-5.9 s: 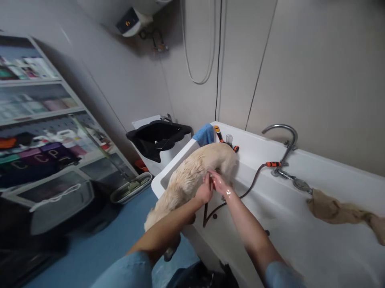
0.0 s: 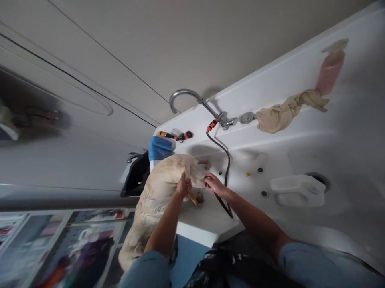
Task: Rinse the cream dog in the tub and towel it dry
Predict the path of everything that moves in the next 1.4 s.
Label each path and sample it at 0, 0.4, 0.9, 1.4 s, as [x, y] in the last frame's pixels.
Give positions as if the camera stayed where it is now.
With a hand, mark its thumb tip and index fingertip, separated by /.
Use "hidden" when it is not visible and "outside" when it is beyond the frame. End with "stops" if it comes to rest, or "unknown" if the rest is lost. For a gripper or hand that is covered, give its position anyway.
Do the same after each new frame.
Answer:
cream dog: [164, 188] [167, 184] [175, 180] hidden
left hand: [185, 170]/[186, 180] [184, 176]/[185, 185] [193, 175]/[192, 184] unknown
right hand: [203, 181]/[203, 178] [202, 181]/[202, 178] [211, 179]/[211, 177] [218, 172]/[218, 170]

